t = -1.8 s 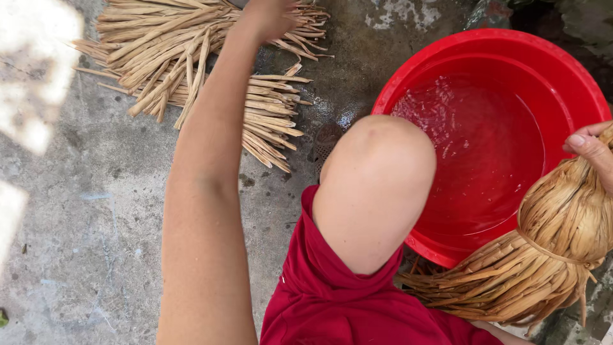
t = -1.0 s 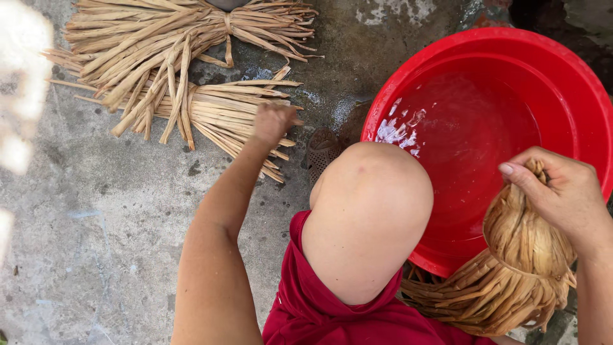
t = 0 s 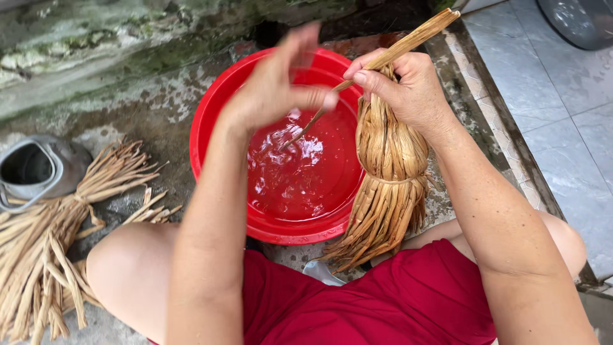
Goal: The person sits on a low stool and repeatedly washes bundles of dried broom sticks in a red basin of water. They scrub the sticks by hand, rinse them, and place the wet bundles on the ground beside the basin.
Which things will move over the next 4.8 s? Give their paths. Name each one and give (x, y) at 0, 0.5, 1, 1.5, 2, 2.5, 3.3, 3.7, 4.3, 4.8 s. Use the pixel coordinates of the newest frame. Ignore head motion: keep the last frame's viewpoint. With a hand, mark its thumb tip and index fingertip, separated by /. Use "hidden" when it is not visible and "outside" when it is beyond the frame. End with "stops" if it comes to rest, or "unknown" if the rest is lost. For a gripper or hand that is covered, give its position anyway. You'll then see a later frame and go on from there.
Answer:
large tied bundle of wet golden stalks: (389, 174) (389, 181) (390, 184) (389, 187) (389, 183) (386, 184) (388, 186) (389, 196) (389, 189) (384, 211)
flat dried stalk strip: (374, 65) (414, 11) (462, 62) (497, 101) (418, 98) (343, 136) (346, 152) (337, 151) (353, 135) (399, 137)
left hand: (340, 107)/(321, 27) (379, 141)/(358, 79) (379, 146)/(355, 84) (371, 142)/(353, 95) (363, 136)/(353, 103) (371, 135)/(353, 117) (364, 150)/(358, 130) (351, 141)/(363, 130) (338, 128)/(348, 133) (326, 112)/(345, 113)
right hand: (358, 78)/(355, 75) (388, 30)/(376, 29) outside (379, 107)/(368, 101) (453, 102)/(448, 99) (413, 153)/(406, 140) (377, 137)/(384, 133) (367, 156)/(371, 139) (375, 147)/(384, 150) (348, 174)/(348, 170)

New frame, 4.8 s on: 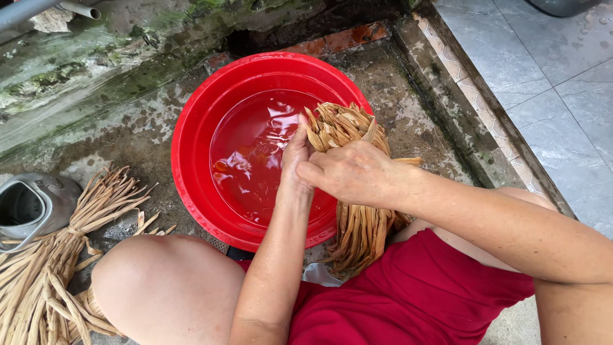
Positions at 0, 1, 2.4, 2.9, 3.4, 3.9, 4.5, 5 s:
large tied bundle of wet golden stalks: (364, 206) (359, 222) (361, 185) (354, 181) (345, 187) (344, 183) (345, 179) (336, 180)
flat dried stalk strip: (369, 131) (346, 148) (321, 138) (390, 73) (292, 96) (75, 297) (91, 276) (91, 276)
left hand: (297, 115)/(316, 112) (280, 113)/(281, 134) (340, 159)/(313, 120) (305, 135)/(301, 117) (315, 128)/(291, 109) outside (168, 256)/(167, 249) (180, 179)/(173, 182)
right hand: (321, 175)/(319, 171) (304, 189)/(318, 180) (347, 133)/(340, 132) (405, 57)/(411, 58) (323, 118)/(317, 108) (316, 149)/(308, 145) (325, 146)/(321, 149) (309, 152)/(305, 152)

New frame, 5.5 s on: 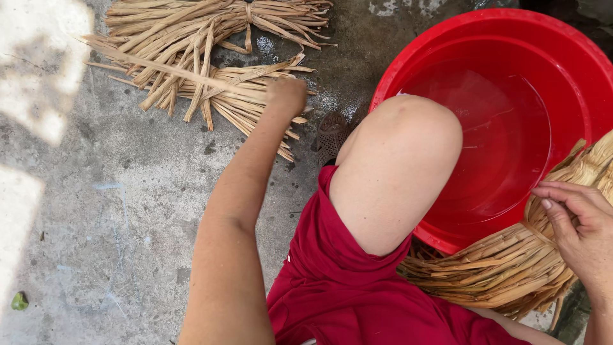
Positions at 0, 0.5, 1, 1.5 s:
large tied bundle of wet golden stalks: (529, 240) (535, 238) (537, 242) (574, 294)
long pale dried stalk: (182, 74) (179, 95) stops
left hand: (301, 103)/(295, 95) (290, 120)/(293, 115) (284, 109)/(284, 95) (235, 109)/(238, 79)
right hand: (545, 198)/(539, 193) (585, 193)/(577, 194) (563, 195)/(556, 205) (426, 284)/(430, 283)

